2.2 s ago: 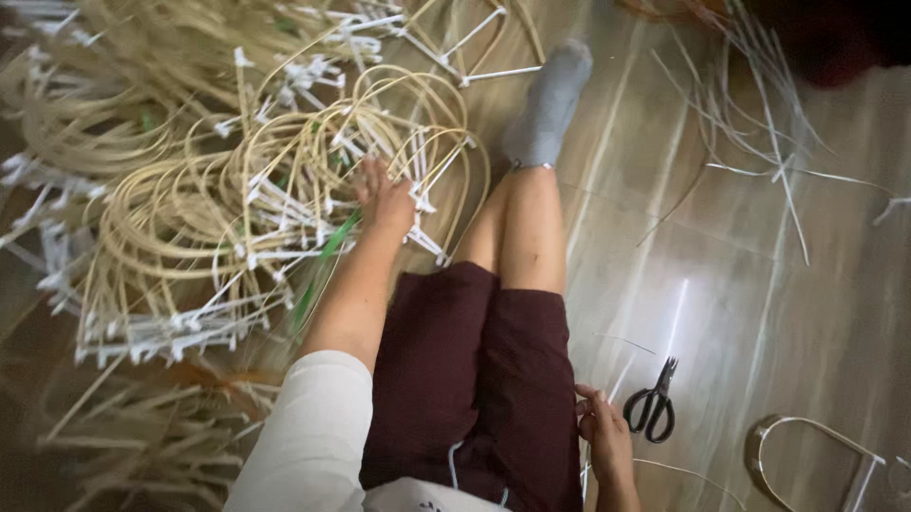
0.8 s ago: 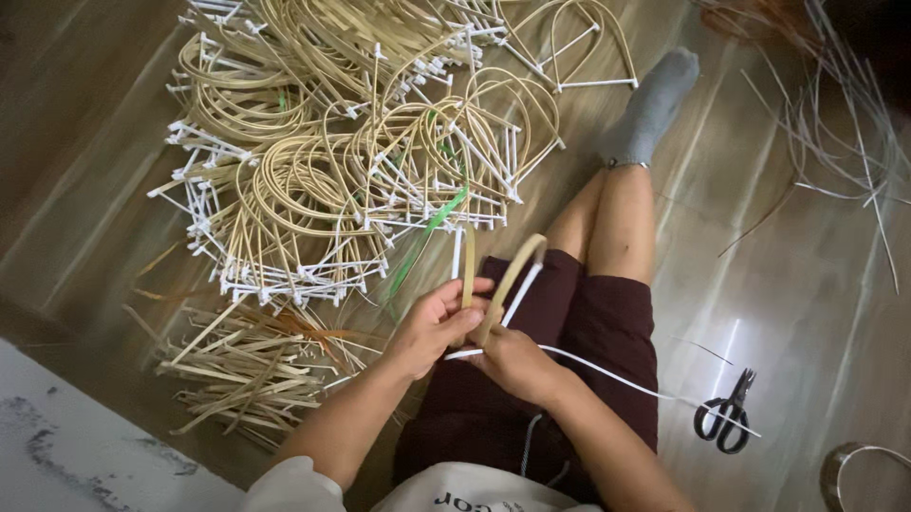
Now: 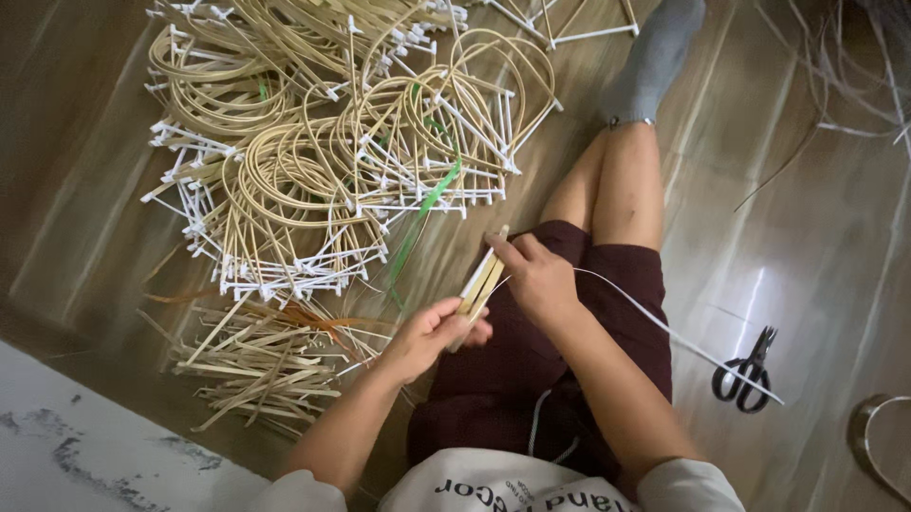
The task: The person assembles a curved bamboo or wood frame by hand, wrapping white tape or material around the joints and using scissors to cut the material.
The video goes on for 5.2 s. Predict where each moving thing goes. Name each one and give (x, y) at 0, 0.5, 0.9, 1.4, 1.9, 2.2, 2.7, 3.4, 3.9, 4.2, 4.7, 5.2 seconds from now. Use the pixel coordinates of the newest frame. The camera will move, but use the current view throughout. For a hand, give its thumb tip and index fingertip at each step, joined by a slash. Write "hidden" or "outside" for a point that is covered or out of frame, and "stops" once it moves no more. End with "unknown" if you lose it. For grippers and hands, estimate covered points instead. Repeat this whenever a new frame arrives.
bamboo arch frame with white crossbar: (487, 284) (505, 307) (504, 299) (495, 302) (532, 303) (474, 298) (430, 350) (502, 328) (597, 345) (711, 363) (849, 402) (759, 395)
bamboo arch frame with white crossbar: (467, 125) (467, 125) (467, 125) (484, 102) (445, 137) (411, 182) (416, 162) (220, 152) (591, 341) (712, 362) (850, 398) (757, 389)
bamboo arch frame with white crossbar: (475, 282) (407, 254) (369, 267) stops
long white binding strip: (655, 321) (695, 342) (690, 314) (706, 321) (705, 346) (697, 348) (633, 309) (688, 359) (774, 410) (739, 387) (830, 437) (731, 332)
left hand: (467, 317)/(486, 311) (360, 191)/(366, 179) (438, 100)/(431, 78) (462, 95)/(464, 98) (379, 180)/(395, 169) (376, 208)/(393, 196) (433, 269)/(430, 232) (356, 255)/(364, 232) (566, 362)/(593, 356) (690, 385)/(706, 383) (819, 422)/(833, 428) (732, 414)/(732, 425)
right hand: (512, 265)/(491, 235) (562, 249)/(554, 245) (562, 260)/(554, 262) (554, 265)/(544, 266) (556, 239)/(538, 244) (538, 244)/(521, 245) (460, 257)/(446, 251) (553, 236)/(549, 215) (649, 291)/(644, 264) (777, 330)/(789, 303) (856, 387)/outside (784, 392)/(806, 375)

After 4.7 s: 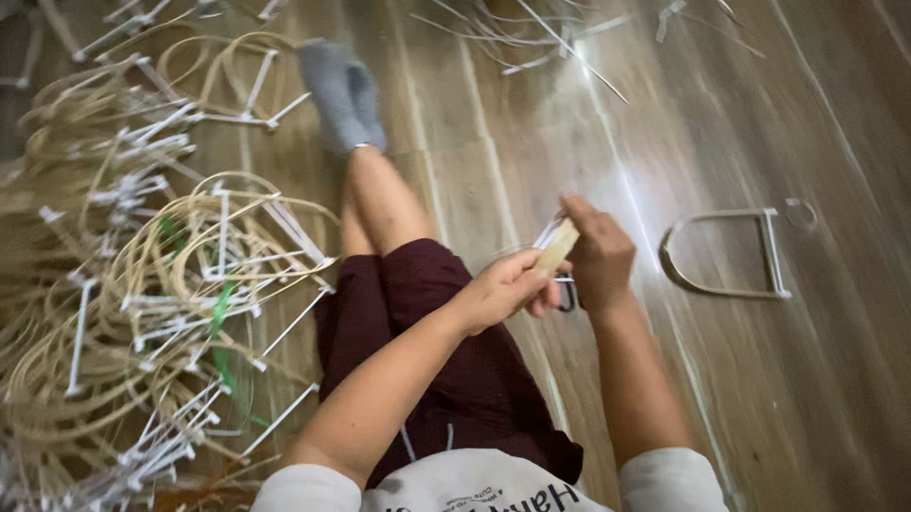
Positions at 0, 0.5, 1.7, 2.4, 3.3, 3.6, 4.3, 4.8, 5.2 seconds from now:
bamboo arch frame with white crossbar: (557, 247) (554, 276) (519, 274) (441, 281) (438, 269) (440, 265) (439, 264) (436, 269) (442, 278)
bamboo arch frame with white crossbar: (552, 245) (548, 273) (516, 271) (441, 278) (438, 266) (440, 262) (439, 262) (436, 266) (443, 275)
long white binding strip: (564, 280) (503, 245) (501, 217) (535, 295) (470, 271) (455, 279) (473, 256) (440, 251) (463, 228)
left hand: (546, 276)/(566, 272) (546, 304)/(556, 311) (492, 294)/(494, 314) (415, 274)/(417, 294) (414, 261)/(420, 238) (415, 257)/(422, 233) (413, 258)/(425, 233) (428, 266)/(429, 243) (433, 275)/(440, 254)
right hand: (558, 233)/(568, 200) (569, 261)/(565, 241) (555, 267)/(551, 244) (663, 250)/(652, 208) (486, 297)/(478, 284) (455, 296)/(443, 299) (443, 274)/(435, 274) (430, 216)/(425, 232) (456, 235)/(453, 246)

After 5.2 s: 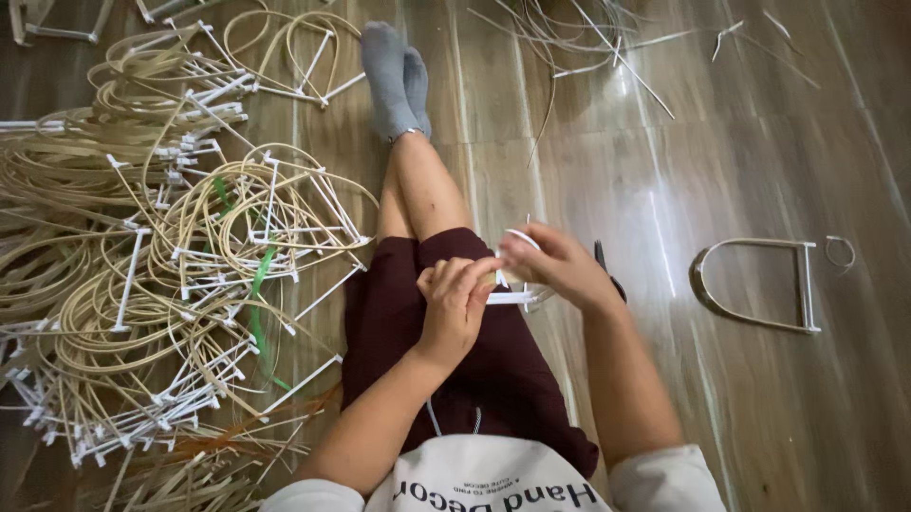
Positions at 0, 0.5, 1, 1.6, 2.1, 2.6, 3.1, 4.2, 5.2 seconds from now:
long white binding strip: (520, 239) (525, 253) (528, 250) (507, 257) (509, 251) (710, 263) (509, 238) (619, 215) (507, 250)
left hand: (489, 281)/(499, 261) (493, 284)/(503, 261) (489, 280)/(499, 260) (487, 271)/(493, 248) (498, 279)/(499, 253) (477, 255)/(480, 237) (478, 256)/(484, 234) (481, 256)/(490, 235) (502, 270)/(502, 247)
right hand: (513, 245)/(505, 254) (515, 278)/(515, 286) (521, 270)/(513, 267) (495, 291)/(491, 286) (509, 220)/(500, 235) (689, 198)/(654, 189) (489, 274)/(488, 261) (652, 251)/(610, 265) (502, 201)/(496, 222)

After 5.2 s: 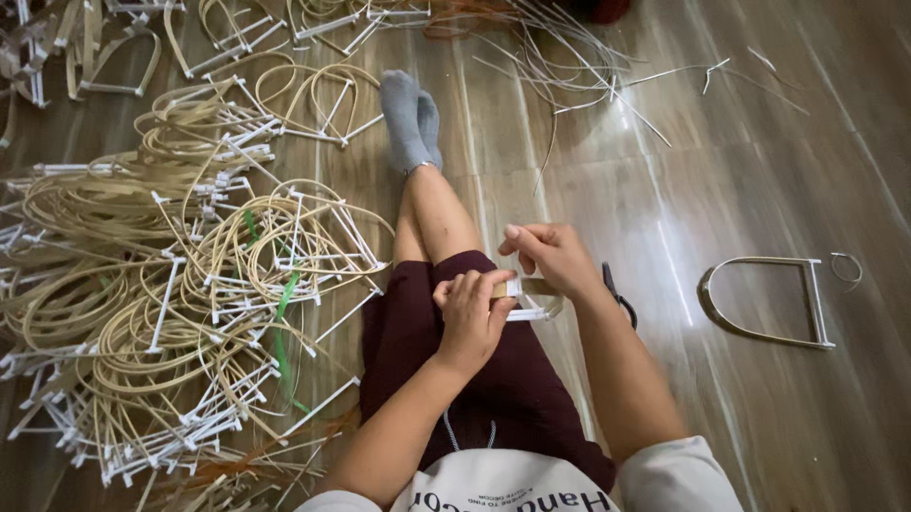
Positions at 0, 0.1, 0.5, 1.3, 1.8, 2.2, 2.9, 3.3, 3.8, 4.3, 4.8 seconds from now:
bamboo arch frame with white crossbar: (510, 299) (508, 295) (498, 294) (508, 311) (505, 300) (507, 299) (511, 297) (510, 303) (504, 294) (496, 303) (446, 316)
bamboo arch frame with white crossbar: (510, 296) (508, 292) (498, 291) (508, 308) (505, 297) (507, 296) (511, 294) (510, 300) (503, 291) (496, 300) (446, 313)
long white binding strip: (515, 277) (514, 274) (557, 210) (513, 288) (609, 250) (509, 282) (532, 251) (554, 265) (501, 255) (511, 285) (498, 284)
left hand: (511, 295)/(510, 274) (511, 297)/(510, 271) (487, 280)/(491, 260) (501, 301)/(490, 283) (485, 287)/(491, 269) (484, 288)/(495, 270) (499, 294)/(509, 269) (508, 290)/(513, 266) (499, 281)/(499, 259) (500, 287)/(507, 264) (454, 296)/(459, 285)
right hand: (509, 232)/(504, 252) (506, 236)/(503, 259) (658, 256)/(599, 260) (490, 256)/(496, 274) (653, 277)/(595, 313) (488, 300)/(481, 288) (527, 251)/(522, 252) (573, 258)/(547, 254) (499, 324)/(518, 273) (531, 297)/(518, 306) (532, 300)/(532, 281)

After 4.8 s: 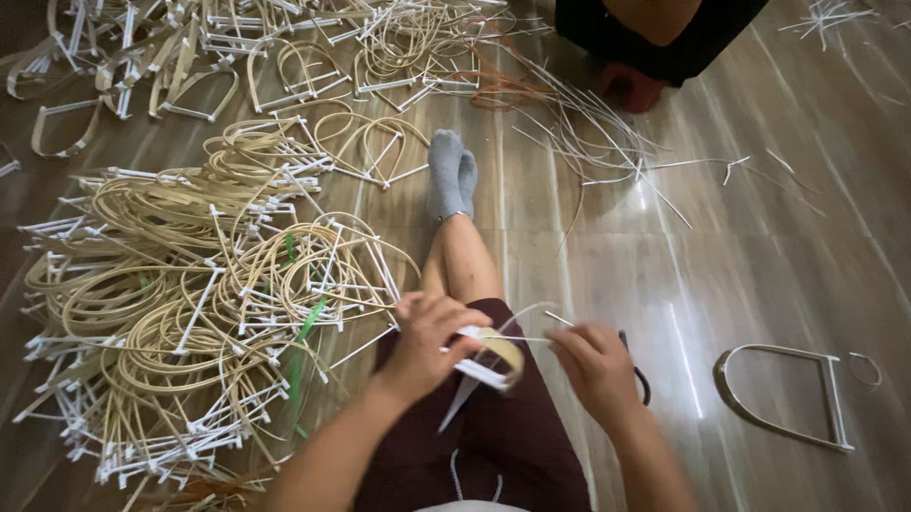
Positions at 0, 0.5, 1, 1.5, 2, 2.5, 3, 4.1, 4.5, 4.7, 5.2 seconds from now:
bamboo arch frame with white crossbar: (470, 353) (409, 387) (410, 373) (404, 369) (407, 367) (408, 367) (410, 369) (397, 375) (393, 369) (393, 371) (393, 379)
bamboo arch frame with white crossbar: (470, 350) (409, 383) (410, 369) (404, 365) (407, 363) (408, 363) (410, 365) (397, 371) (393, 365) (393, 367) (393, 375)
long white binding strip: (520, 330) (545, 302) (513, 384) (562, 420) (568, 421) (560, 411) (559, 404) (492, 294) (508, 427) (441, 437) (501, 429)
left hand: (479, 334)/(485, 325) (455, 374)/(459, 354) (464, 378)/(451, 314) (469, 377)/(453, 318) (472, 385)/(455, 325) (468, 383)/(456, 326) (471, 393)/(457, 331) (457, 365)/(430, 309) (439, 353)/(419, 299) (435, 349)/(432, 327) (447, 360)/(442, 349)
right hand: (551, 350)/(552, 331) (623, 331)/(619, 327) (479, 345)/(477, 330) (477, 351)/(476, 342) (475, 356)/(477, 351) (477, 360)/(472, 358) (483, 358)/(477, 362) (445, 373)/(457, 362) (534, 421)/(533, 397) (495, 439)/(479, 386) (451, 407)/(438, 410)

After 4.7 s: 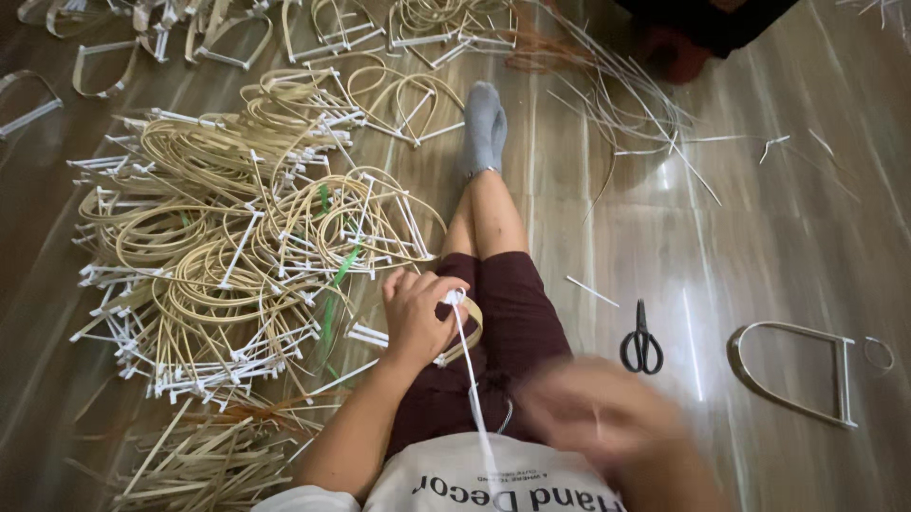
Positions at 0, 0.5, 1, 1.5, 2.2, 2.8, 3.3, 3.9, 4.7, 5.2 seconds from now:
bamboo arch frame with white crossbar: (424, 324) (425, 331) (442, 332) (463, 332) (546, 339) (592, 396) (600, 394) (596, 377) (598, 375) (602, 374)
bamboo arch frame with white crossbar: (424, 320) (425, 327) (442, 328) (463, 329) (549, 336) (595, 393) (603, 391) (599, 375) (601, 372) (605, 371)
long white binding strip: (473, 384) (531, 382) (578, 260) (485, 308) (531, 320) (496, 302) (497, 298) (493, 295) (509, 322) (524, 345)
left hand: (466, 306)/(464, 284) (478, 316)/(473, 306) (489, 348)/(480, 295) (477, 327)/(486, 300) (437, 276)/(458, 268) (478, 299)/(499, 298) (479, 295)/(500, 298) (474, 293)/(492, 293) (482, 295)/(498, 303) (484, 295)/(504, 303)
right hand: (525, 390)/(512, 338) (483, 357)/(469, 361) (520, 262)/(488, 264) (497, 278)/(466, 275) (742, 407)/(706, 386) (505, 332)/(506, 323) (499, 310)/(507, 308) (501, 316)/(509, 313) (517, 300)/(532, 278) (524, 287)/(543, 272)

